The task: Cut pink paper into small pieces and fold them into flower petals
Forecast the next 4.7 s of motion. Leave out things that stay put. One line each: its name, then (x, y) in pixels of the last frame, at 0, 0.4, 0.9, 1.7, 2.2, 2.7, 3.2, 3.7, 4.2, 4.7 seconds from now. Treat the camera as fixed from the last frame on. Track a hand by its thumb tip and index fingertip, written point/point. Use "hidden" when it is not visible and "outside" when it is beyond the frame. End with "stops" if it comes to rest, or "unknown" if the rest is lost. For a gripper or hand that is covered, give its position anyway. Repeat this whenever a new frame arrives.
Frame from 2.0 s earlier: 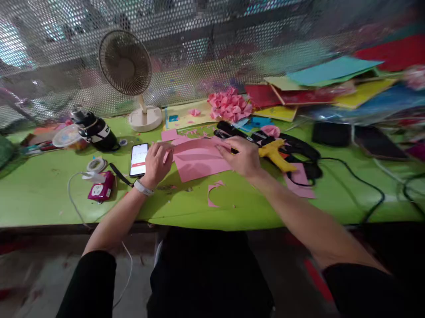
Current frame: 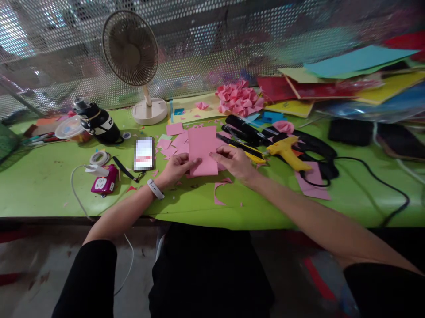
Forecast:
small folded pink paper: (203, 151) (202, 150) (202, 147) (200, 145) (199, 145) (202, 154) (203, 156) (197, 142) (204, 165) (207, 152)
left hand: (202, 161)/(200, 163) (201, 160)/(198, 162) (204, 170)/(202, 162) (204, 167)/(202, 159) (203, 165)/(199, 157) (203, 171)/(199, 157) (196, 171)/(194, 155) (194, 159)/(192, 151) (195, 171)/(197, 170) (197, 158)/(193, 158)
right hand: (207, 156)/(215, 161) (208, 155)/(213, 159) (208, 155)/(214, 160) (203, 165)/(214, 169) (204, 168)/(209, 170) (202, 169)/(213, 171) (207, 169)/(214, 169) (206, 164)/(207, 161) (210, 168)/(207, 169) (211, 157)/(213, 157)

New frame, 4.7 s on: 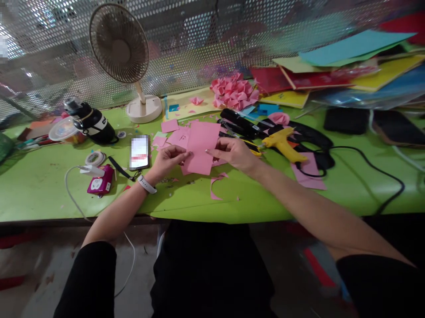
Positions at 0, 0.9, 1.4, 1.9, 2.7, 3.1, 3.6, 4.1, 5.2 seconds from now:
small folded pink paper: (201, 148) (194, 152) (200, 152) (196, 156) (196, 156) (199, 154) (199, 155) (200, 156) (196, 153)
left hand: (191, 154)/(188, 155) (190, 154)/(190, 146) (187, 148)/(190, 151) (187, 147)/(186, 154) (196, 159)/(195, 157) (195, 157)/(193, 154) (200, 168)/(200, 163) (201, 172)/(201, 164) (200, 168)/(197, 158)
right hand: (204, 153)/(208, 153) (200, 164)/(197, 161) (200, 159)/(202, 152) (202, 151)/(216, 158) (201, 154)/(217, 160) (203, 149)/(211, 149) (201, 154)/(215, 158) (202, 154)/(216, 158) (200, 169)/(206, 168)

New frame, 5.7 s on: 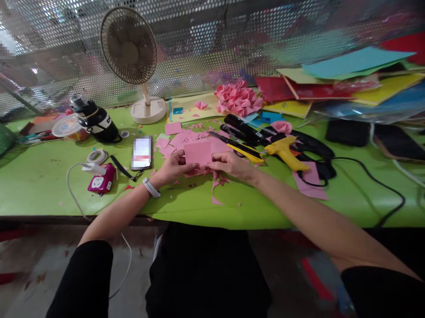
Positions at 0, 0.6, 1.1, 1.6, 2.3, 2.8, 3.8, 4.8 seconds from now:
small folded pink paper: (198, 154) (201, 151) (200, 155) (198, 154) (190, 148) (189, 152) (186, 148) (186, 147)
yellow and black utility knife: (241, 149) (241, 149) (241, 149) (241, 149) (232, 137) (228, 143) (225, 149) (224, 152)
left hand: (200, 166)/(196, 156) (195, 165)/(190, 147) (190, 152)/(184, 140) (190, 153)/(185, 144) (185, 150)/(183, 141) (185, 151)/(182, 147) (184, 149)/(178, 154) (183, 148)/(177, 152)
right hand: (204, 167)/(209, 171) (206, 163)/(210, 168) (209, 169)/(210, 172) (215, 160)/(215, 165) (231, 144)/(227, 137) (230, 147)/(222, 140) (226, 152)/(217, 147) (223, 155)/(215, 149)

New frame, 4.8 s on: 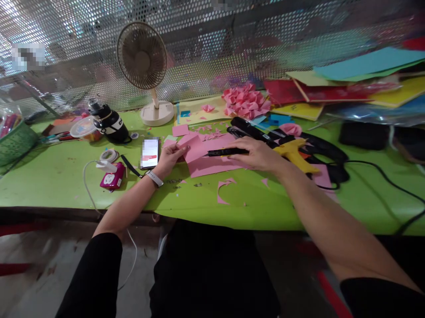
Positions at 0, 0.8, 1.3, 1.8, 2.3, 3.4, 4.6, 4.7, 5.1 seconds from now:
small folded pink paper: (193, 147) (193, 147) (192, 147) (193, 146) (206, 166) (194, 157) (191, 167) stops
yellow and black utility knife: (230, 152) (227, 155) (226, 157) (227, 157) (223, 151) (231, 155) (230, 143) stops
left hand: (190, 147)/(184, 152) (191, 148)/(185, 152) (191, 146)/(184, 151) (188, 145)/(184, 149) (205, 166)/(208, 157) (193, 149)/(189, 154) (191, 163)/(180, 163) stops
right hand: (229, 156)/(222, 150) (226, 158)/(218, 153) (223, 160)/(214, 155) (228, 162)/(219, 157) (218, 152)/(215, 149) (231, 160)/(234, 158) (238, 144)/(230, 138) stops

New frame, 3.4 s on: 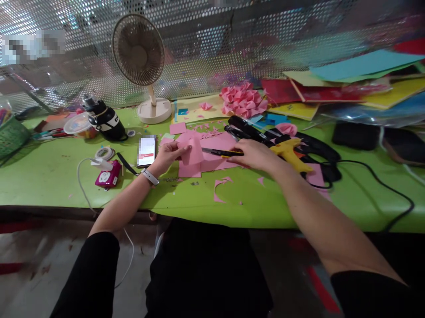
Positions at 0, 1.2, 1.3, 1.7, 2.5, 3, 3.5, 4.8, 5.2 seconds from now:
small folded pink paper: (191, 155) (188, 165) (188, 166) (188, 166) (187, 163) (187, 159) (187, 158) (188, 151) (188, 152)
yellow and black utility knife: (227, 154) (226, 142) (226, 142) (227, 142) (218, 152) (216, 153) (216, 152) (210, 156) (205, 160)
left hand: (190, 147)/(185, 152) (188, 161)/(176, 162) (188, 162)/(176, 161) (187, 162)/(174, 161) (189, 151)/(187, 155) (190, 161)/(190, 146) (188, 155)/(190, 150) (184, 146)/(184, 149) (186, 148)/(184, 151)
right hand: (227, 159)/(231, 156) (235, 143)/(227, 137) (234, 144)/(226, 139) (234, 144)/(227, 139) (225, 153)/(216, 148) (224, 155)/(216, 149) (225, 155)/(217, 147) (218, 160)/(211, 151) (217, 161)/(207, 156)

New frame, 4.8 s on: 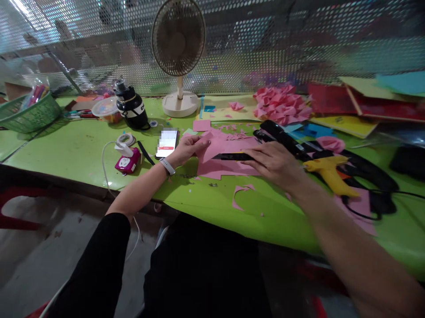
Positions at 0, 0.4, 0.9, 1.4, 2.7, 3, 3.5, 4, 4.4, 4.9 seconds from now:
small folded pink paper: (212, 148) (212, 150) (211, 166) (210, 167) (210, 121) (203, 122) stops
yellow and black utility knife: (240, 156) (234, 160) (257, 147) (253, 151) (235, 144) (235, 144) (253, 147) (277, 145) (284, 150) (284, 150)
left hand: (211, 142)/(208, 146) (212, 145)/(208, 148) (218, 162)/(212, 163) (213, 177)/(211, 157) (215, 157)/(218, 137) (219, 163)/(225, 152) (222, 187)/(226, 164) (217, 179)/(223, 170) (206, 176)/(214, 174) (201, 171)/(203, 168)
right hand: (244, 163)/(237, 152) (242, 163)/(232, 156) (262, 151)/(262, 148) (255, 153)/(253, 147) (211, 128)/(214, 126) (210, 117)/(212, 114) (249, 158)/(248, 147) (268, 150)/(260, 143) unknown

